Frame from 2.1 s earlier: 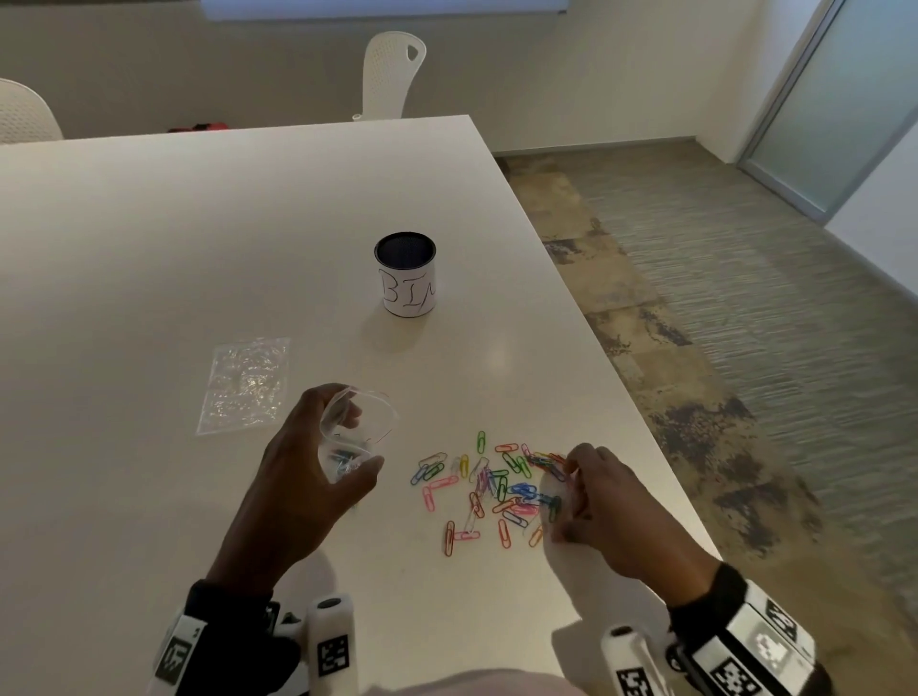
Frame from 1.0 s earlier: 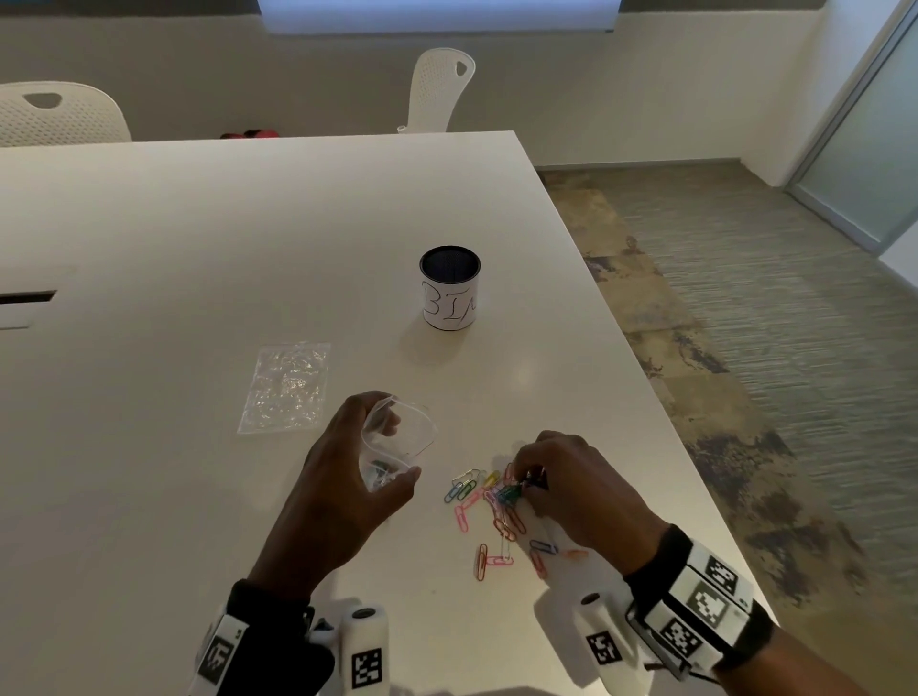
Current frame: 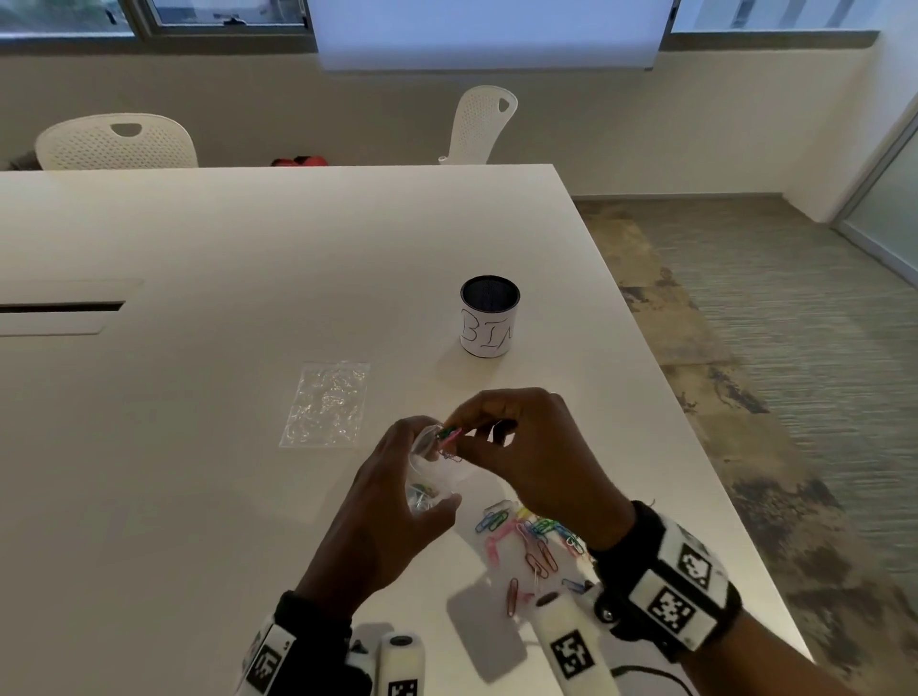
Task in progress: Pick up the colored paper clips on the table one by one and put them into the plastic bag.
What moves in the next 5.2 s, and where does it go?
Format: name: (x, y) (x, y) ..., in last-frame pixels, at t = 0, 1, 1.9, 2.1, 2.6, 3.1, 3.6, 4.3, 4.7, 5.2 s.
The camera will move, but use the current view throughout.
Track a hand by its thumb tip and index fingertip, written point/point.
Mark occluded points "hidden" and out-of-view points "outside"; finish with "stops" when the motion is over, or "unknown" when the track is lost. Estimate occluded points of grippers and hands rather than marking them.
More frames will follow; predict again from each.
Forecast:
bunch of colored paper clips: hidden (556, 525) (538, 528) (542, 523) (533, 463) (437, 434) hidden hidden hidden hidden
bunch of colored paper clips: hidden hidden hidden hidden hidden hidden hidden (548, 544) (555, 534) (526, 531)
right hand: (447, 445)/(447, 428) (591, 544)/(593, 495) (527, 527)/(529, 523) (547, 513)/(540, 518) (538, 465)/(538, 448) (454, 438)/(439, 428) (599, 528)/(583, 518) (599, 534)/(606, 500) (551, 559)/(554, 512) (521, 544)/(509, 521)

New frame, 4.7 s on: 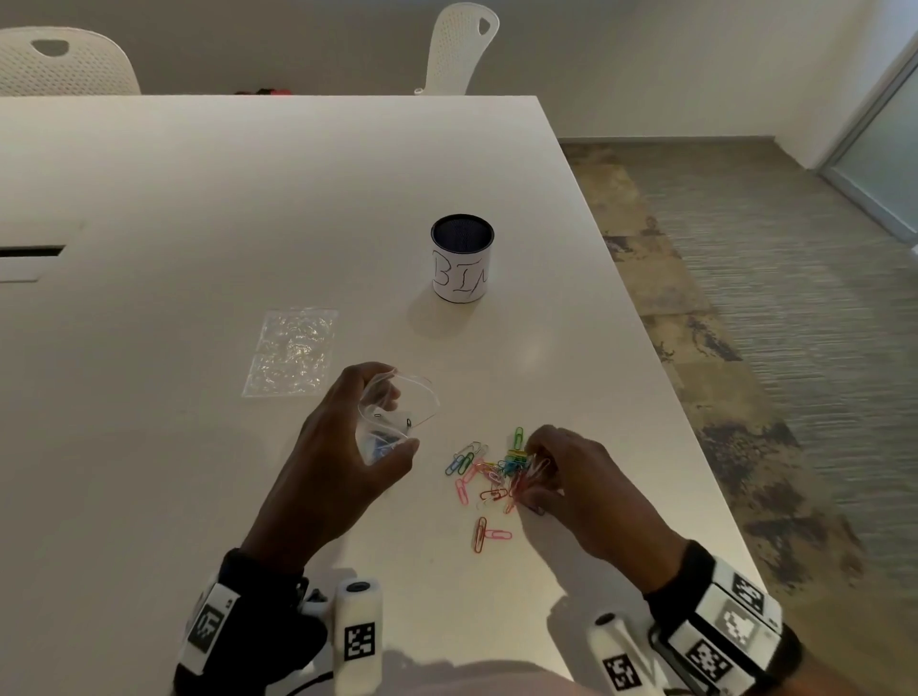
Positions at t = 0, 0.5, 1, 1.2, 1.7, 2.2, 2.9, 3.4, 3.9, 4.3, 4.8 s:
bunch of colored paper clips: (524, 475) (495, 473) (502, 435) (489, 400) (405, 374) hidden hidden hidden hidden hidden hidden
bunch of colored paper clips: hidden hidden hidden (496, 454) (496, 454) (496, 454) (495, 459) (516, 434) (415, 382) hidden hidden
right hand: (519, 498)/(523, 453) (489, 485)/(478, 464) (510, 442)/(508, 438) (502, 410)/(498, 402) (417, 382)/(410, 370) (483, 443)/(479, 396) (482, 472)/(482, 455) (522, 428)/(519, 426) (427, 376)/(421, 366) (453, 373)/(438, 363) (512, 555)/(525, 457)

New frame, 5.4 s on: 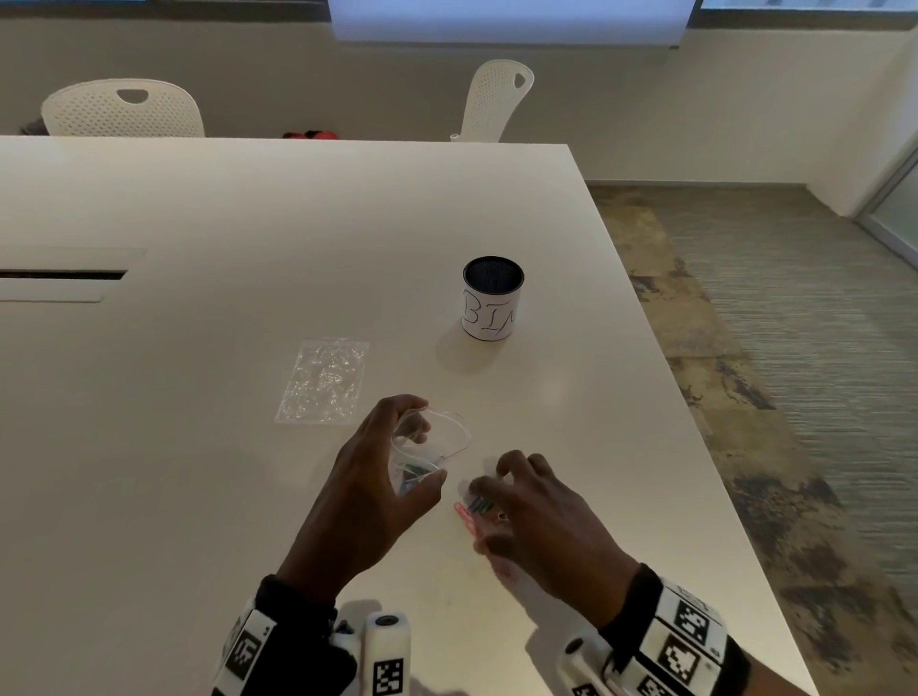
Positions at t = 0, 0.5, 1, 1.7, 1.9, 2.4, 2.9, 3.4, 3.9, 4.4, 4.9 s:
bunch of colored paper clips: (483, 507) (503, 500) (503, 438) hidden hidden hidden hidden hidden hidden hidden hidden
bunch of colored paper clips: hidden hidden hidden (521, 485) (521, 485) (513, 502) (511, 496) (480, 433) hidden hidden hidden
colored paper clip: hidden hidden hidden hidden hidden hidden hidden hidden hidden (516, 500) (478, 510)
right hand: (476, 539)/(469, 488) (503, 502)/(499, 501) (507, 444)/(510, 439) (460, 410)/(445, 405) (506, 456)/(500, 429) (500, 524)/(514, 483) (525, 501)/(519, 505) (488, 427)/(488, 414) (455, 422)/(440, 416) (521, 537)/(519, 495) (461, 542)/(463, 494)

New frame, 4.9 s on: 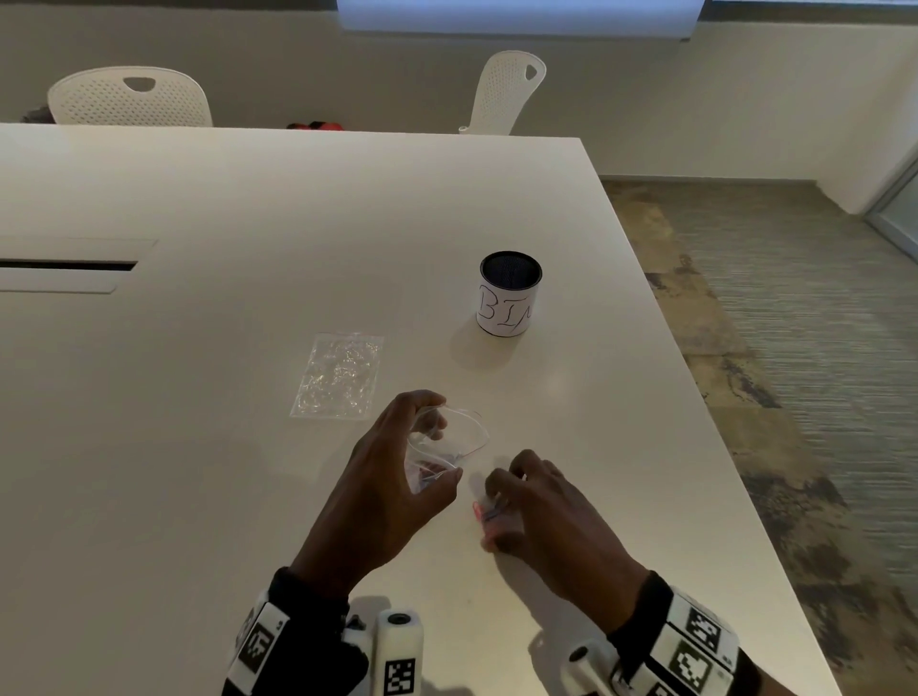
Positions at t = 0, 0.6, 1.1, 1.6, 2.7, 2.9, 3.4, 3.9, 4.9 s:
colored paper clip: (498, 508) (543, 472) (441, 417) hidden hidden hidden hidden hidden hidden
right hand: (481, 540)/(483, 491) (554, 475)/(551, 476) (463, 421)/(448, 410) (531, 487)/(534, 483) (502, 441)/(501, 439) (485, 528)/(460, 512) (481, 510)/(474, 506) (522, 445)/(508, 437) (527, 543)/(515, 542)

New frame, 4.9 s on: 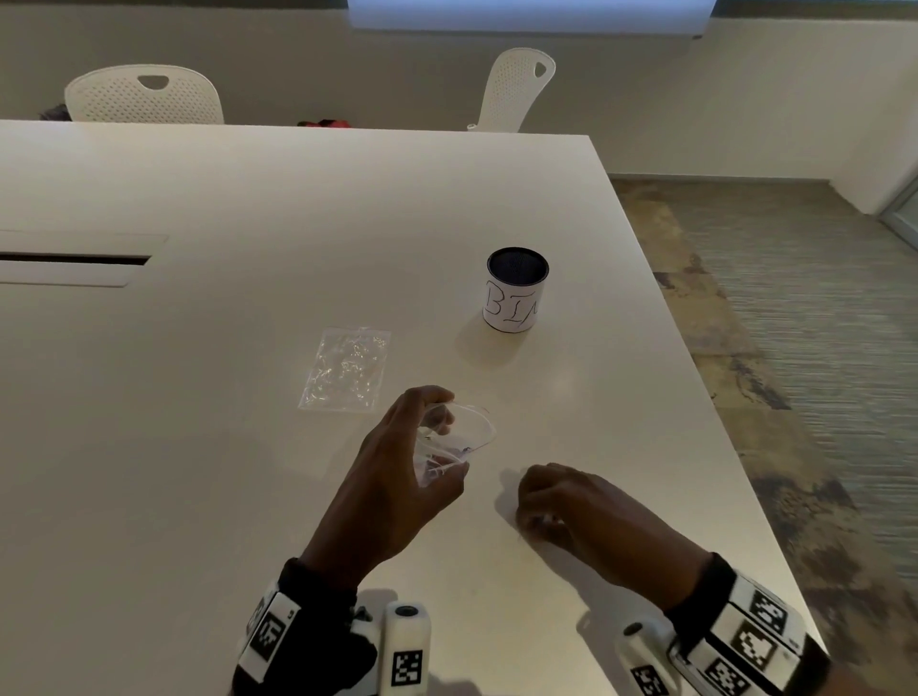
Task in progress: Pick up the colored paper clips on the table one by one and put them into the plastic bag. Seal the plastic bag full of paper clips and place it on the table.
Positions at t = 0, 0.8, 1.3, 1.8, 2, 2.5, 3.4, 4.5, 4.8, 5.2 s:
clear plastic zip bag: (450, 443) (456, 445) (454, 446) (454, 443) (455, 442) (457, 445) (454, 445) (459, 443) (482, 456) (495, 484)
pink and blue paper clips: (528, 519) (478, 406) hidden hidden hidden hidden hidden hidden hidden hidden
left hand: (464, 468)/(449, 401) (478, 469)/(458, 404) (475, 465)/(455, 401) (470, 465)/(450, 399) (468, 466)/(453, 399) (469, 469)/(454, 403) (479, 469)/(437, 384) (435, 452)/(437, 440) (435, 451)/(435, 450) (453, 446)/(453, 442)
right hand: (530, 535)/(519, 534) (478, 411)/(484, 404) (472, 395)/(466, 385) (529, 472)/(519, 467) (550, 519)/(531, 510) (551, 520)/(540, 508) (452, 424)/(451, 384) (500, 392)/(493, 386) (528, 426)/(524, 421) (539, 438)/(537, 436)

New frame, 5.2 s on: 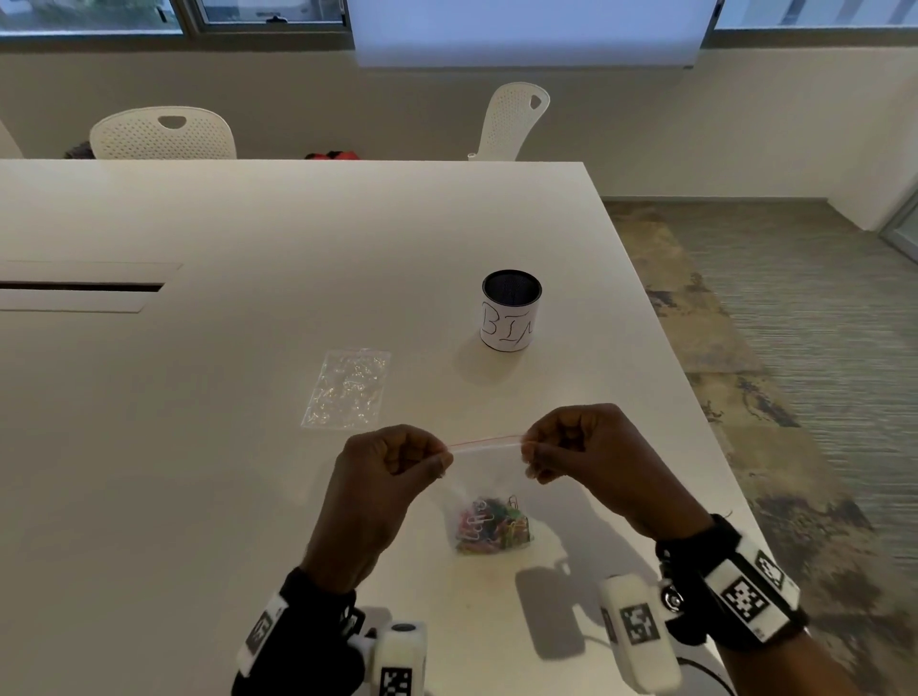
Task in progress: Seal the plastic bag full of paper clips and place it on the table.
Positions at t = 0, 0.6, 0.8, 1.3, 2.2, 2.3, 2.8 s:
clear plastic zip bag: (488, 498) (492, 494) (491, 496) (495, 494) (491, 489) (491, 489) (489, 470)
left hand: (447, 461)/(446, 457) (466, 453)/(463, 442) (473, 451)/(470, 443) (477, 452)/(477, 450) (475, 449)/(472, 442) (473, 449)/(472, 440) (466, 441)/(474, 431)
right hand: (530, 452)/(529, 451) (522, 452)/(521, 446) (519, 450)/(518, 448) (513, 458)/(515, 455) (527, 441)/(535, 447) (525, 439)/(537, 448) (493, 507)/(479, 433)

